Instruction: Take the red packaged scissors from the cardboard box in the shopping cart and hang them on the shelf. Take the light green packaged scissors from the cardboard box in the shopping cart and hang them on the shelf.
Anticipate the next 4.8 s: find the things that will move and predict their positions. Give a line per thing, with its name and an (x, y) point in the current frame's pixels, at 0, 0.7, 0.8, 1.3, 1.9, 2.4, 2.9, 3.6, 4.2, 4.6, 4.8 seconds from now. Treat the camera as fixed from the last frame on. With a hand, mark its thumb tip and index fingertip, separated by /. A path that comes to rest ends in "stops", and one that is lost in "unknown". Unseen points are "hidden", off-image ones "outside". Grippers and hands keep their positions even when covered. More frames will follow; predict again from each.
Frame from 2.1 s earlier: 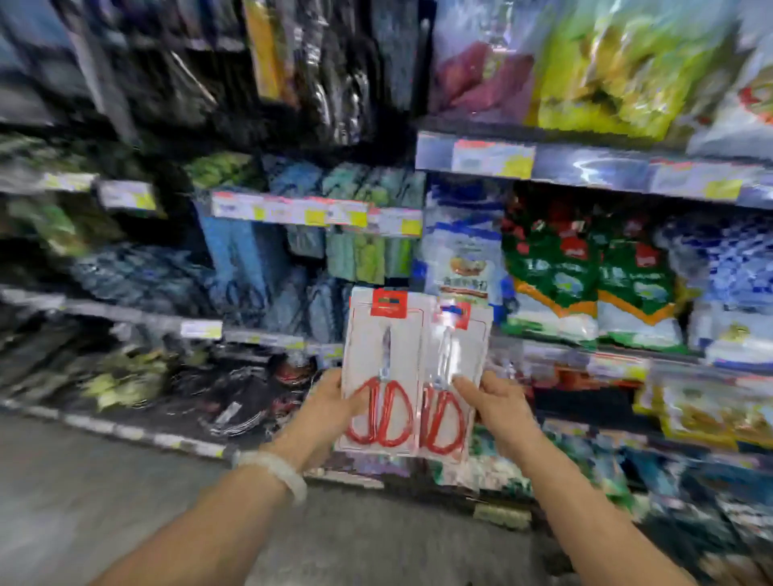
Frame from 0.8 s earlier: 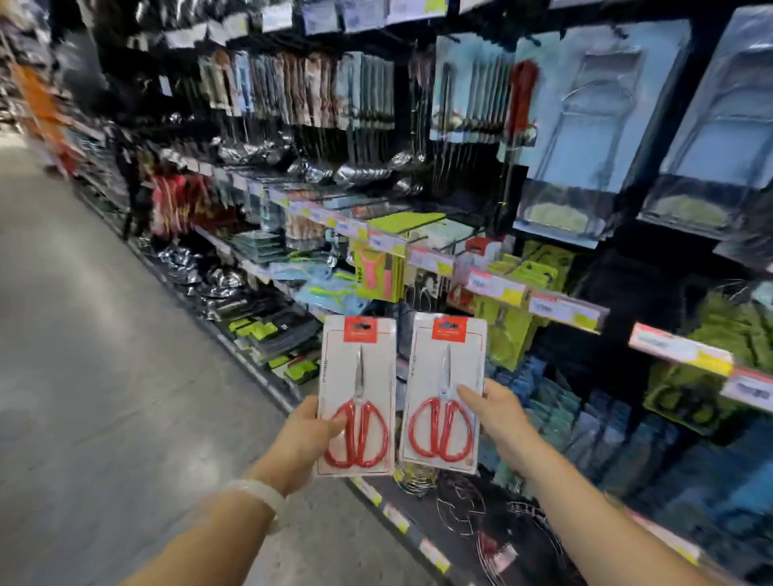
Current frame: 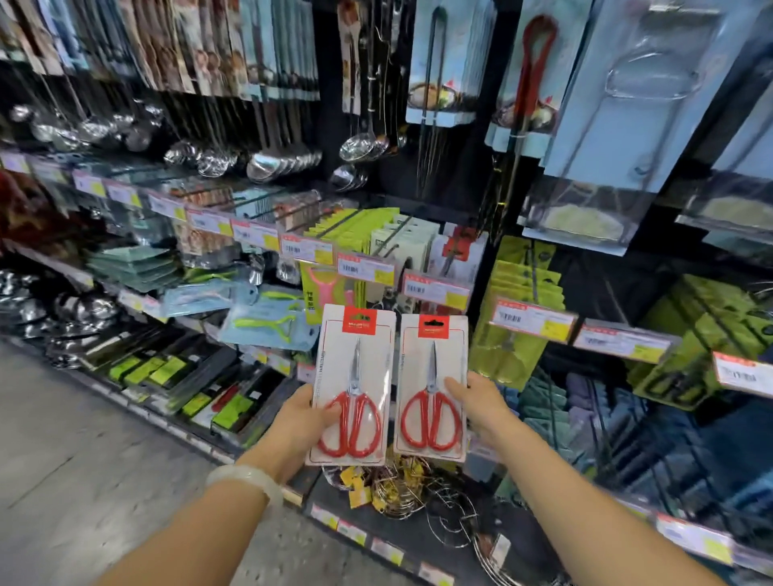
red scissors in white pack: (353, 385) (369, 353) (366, 355) (371, 357) (413, 355) (424, 347) (440, 285) hidden hidden hidden hidden
red scissors in white pack: (432, 388) (428, 341) (430, 343) (442, 324) (443, 270) (443, 270) hidden hidden hidden hidden hidden
left hand: (340, 409)/(343, 394) (355, 367)/(358, 355) (350, 369)/(354, 357) (354, 370)/(358, 359) (401, 363)/(397, 353) (410, 353)/(408, 344) (422, 381)/(409, 344) outside outside unknown
right hand: (446, 377)/(441, 376) (440, 338)/(436, 339) (445, 341)/(442, 340) (458, 326)/(473, 341) (428, 365)/(430, 362) (441, 356)/(440, 356) (456, 367)/(475, 364) outside unknown

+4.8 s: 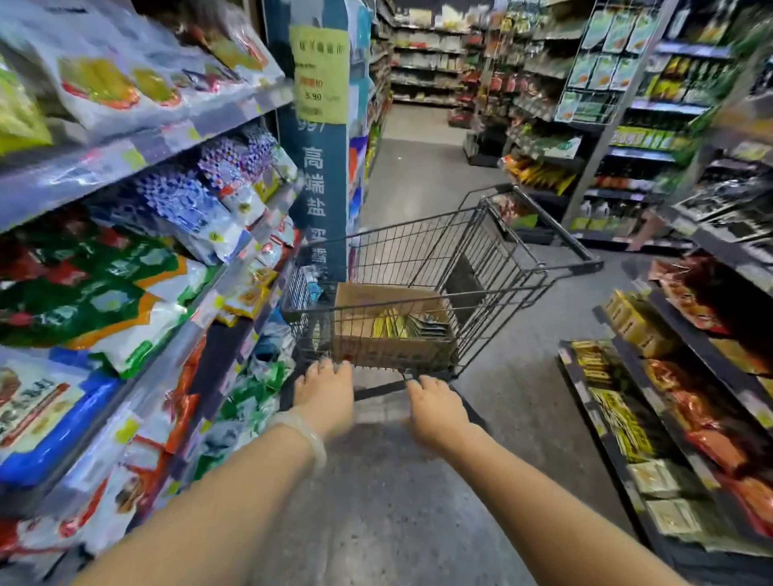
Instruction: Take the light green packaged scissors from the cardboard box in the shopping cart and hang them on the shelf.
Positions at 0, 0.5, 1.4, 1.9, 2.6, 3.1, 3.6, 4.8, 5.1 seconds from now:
scissors in light green pack: hidden hidden (422, 301) (423, 317) (405, 301) (387, 313) (379, 294) (193, 489) outside
scissors in light green pack: hidden hidden hidden hidden (426, 295) (421, 315) (412, 288) (240, 384) outside
left hand: (350, 401)/(344, 357) (390, 284)/(383, 265) (386, 294)/(382, 292) (401, 317)/(394, 317) (407, 305)/(404, 311) (387, 312)/(378, 317) (379, 297)/(376, 296) (228, 471)/(188, 511) outside
right hand: (407, 413)/(411, 377) (417, 287)/(420, 274) (426, 305)/(429, 303) (420, 319)/(437, 314) (412, 304)/(416, 305) (420, 326)/(436, 322) (417, 304)/(422, 307) (258, 414)/(221, 413) outside

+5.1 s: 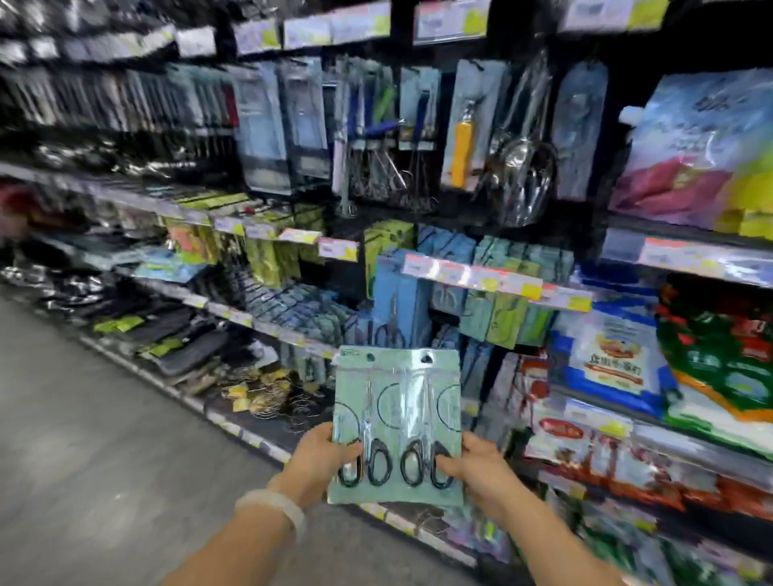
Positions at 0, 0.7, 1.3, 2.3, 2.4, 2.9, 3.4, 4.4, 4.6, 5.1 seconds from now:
scissors in light green pack: (366, 424) (268, 335) (253, 301) (263, 295) (263, 295) (273, 298) (299, 277) (329, 240) (329, 240) hidden
scissors in light green pack: (429, 425) (305, 318) (276, 289) (297, 264) (302, 263) (296, 213) (296, 213) hidden hidden hidden
left hand: (367, 451)/(364, 441) (263, 351)/(266, 342) (246, 311)/(253, 306) (255, 300)/(261, 298) (255, 301)/(262, 299) (269, 312)/(276, 308) (290, 287)/(290, 277) (320, 338)/(333, 319) (351, 357)/(376, 338) (507, 499)/(548, 485)
right hand: (429, 464)/(434, 441) (324, 353)/(323, 342) (296, 326)/(304, 321) (316, 296)/(332, 295) (322, 292)/(335, 293) (272, 304)/(281, 307) (299, 289)/(303, 281) (338, 344)/(356, 345) (369, 370)/(399, 365) (538, 539)/(573, 554)

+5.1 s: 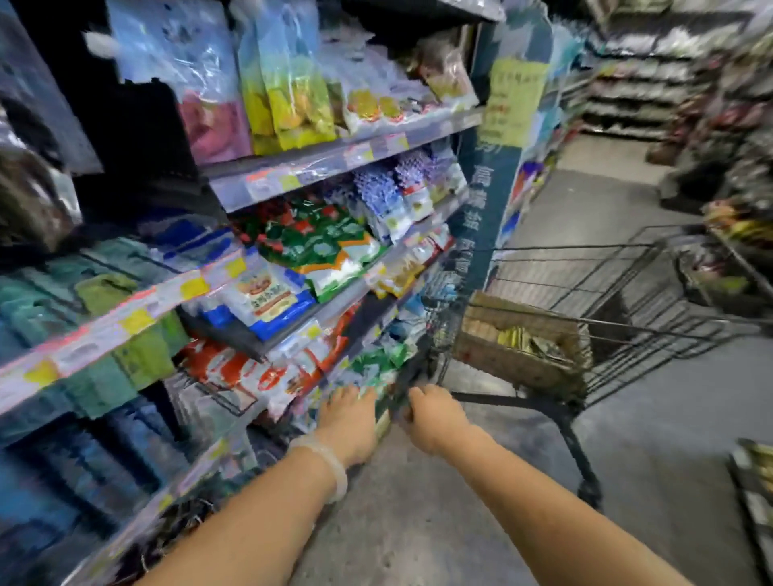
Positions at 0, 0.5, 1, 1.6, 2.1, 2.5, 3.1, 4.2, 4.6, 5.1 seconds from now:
scissors in light green pack: hidden (550, 351) (550, 351) (550, 351) (554, 349) (550, 332) (517, 325) (496, 269) (431, 283) (273, 530)
scissors in light green pack: hidden hidden hidden hidden hidden hidden (558, 332) (531, 249) (467, 258) (300, 441)
left hand: (375, 428)/(368, 391) (482, 354)/(483, 332) (506, 287)/(505, 273) (533, 312)/(526, 309) (537, 337)/(525, 336) (544, 326)/(528, 330) (518, 326)/(511, 328) (496, 271)/(488, 276) (433, 283)/(419, 288) (274, 535)/(280, 535)
right hand: (403, 417)/(411, 399) (511, 368)/(518, 353) (530, 296)/(542, 292) (561, 329)/(565, 333) (549, 349)/(567, 347) (555, 334)/(555, 333) (554, 360)/(566, 361) (524, 278)/(522, 273) (458, 279)/(455, 276) (299, 457)/(285, 453)

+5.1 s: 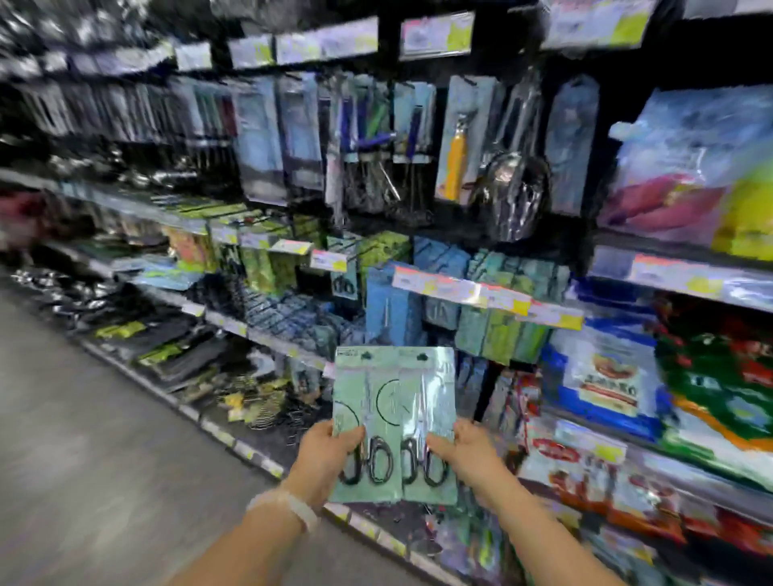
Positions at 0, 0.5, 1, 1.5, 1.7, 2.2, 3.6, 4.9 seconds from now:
scissors in light green pack: (366, 424) (275, 342) (259, 308) (261, 295) (267, 306) (285, 293) (325, 253) hidden
scissors in light green pack: (426, 424) (321, 335) (302, 290) (307, 286) (309, 278) (320, 245) hidden hidden
left hand: (365, 428)/(366, 434) (273, 346)/(275, 346) (259, 315)/(259, 316) (261, 302)/(262, 305) (263, 309)/(265, 315) (281, 305)/(281, 311) (364, 361)/(379, 350) outside
right hand: (424, 438)/(425, 428) (318, 341)/(330, 339) (302, 298)/(313, 298) (309, 292)/(329, 295) (312, 287)/(326, 296) (285, 321)/(293, 318) (377, 377)/(395, 377) unknown

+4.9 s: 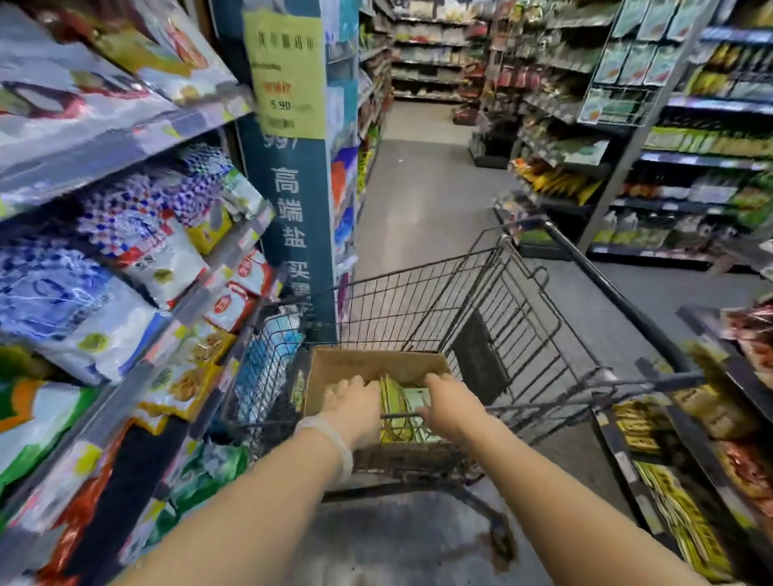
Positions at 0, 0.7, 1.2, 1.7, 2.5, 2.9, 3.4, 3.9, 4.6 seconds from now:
scissors in light green pack: (418, 411) (418, 411) (427, 411) (425, 409) (371, 407) (368, 393) (320, 374) outside hidden
scissors in light green pack: hidden hidden hidden hidden (424, 415) (423, 405) (359, 352) (139, 545) hidden
left hand: (370, 416)/(370, 392) (393, 394)/(385, 387) (399, 408)/(389, 406) (397, 403)/(388, 403) (373, 406)/(363, 410) (367, 396)/(364, 397) (324, 374)/(311, 382) outside unknown
right hand: (418, 405)/(426, 383) (428, 390)/(432, 387) (428, 417)/(431, 395) (427, 404)/(431, 404) (422, 421)/(440, 405) (421, 404)/(427, 404) (361, 352)/(359, 355) (151, 531)/(179, 512) unknown

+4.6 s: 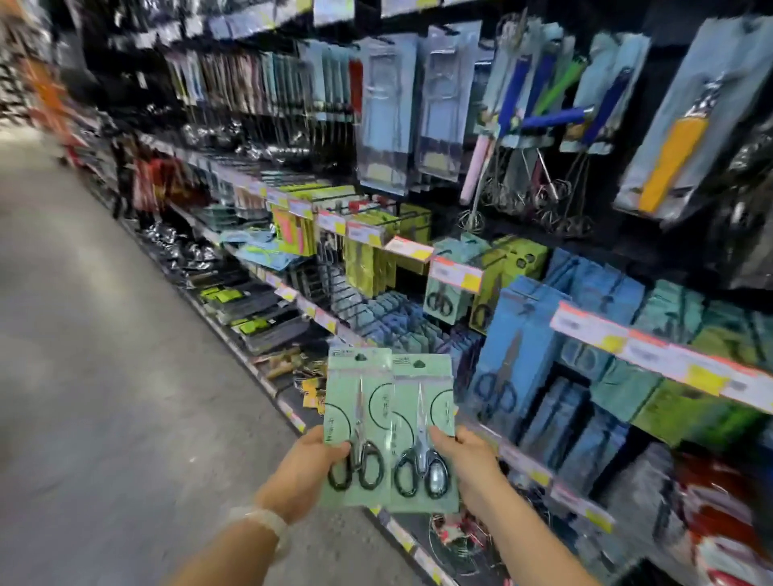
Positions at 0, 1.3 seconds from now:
scissors in light green pack: (358, 426) (367, 296)
scissors in light green pack: (423, 433) (418, 309)
left hand: (346, 451)/(355, 437) (354, 305)/(357, 301)
right hand: (426, 428)/(430, 425) (417, 301)/(436, 315)

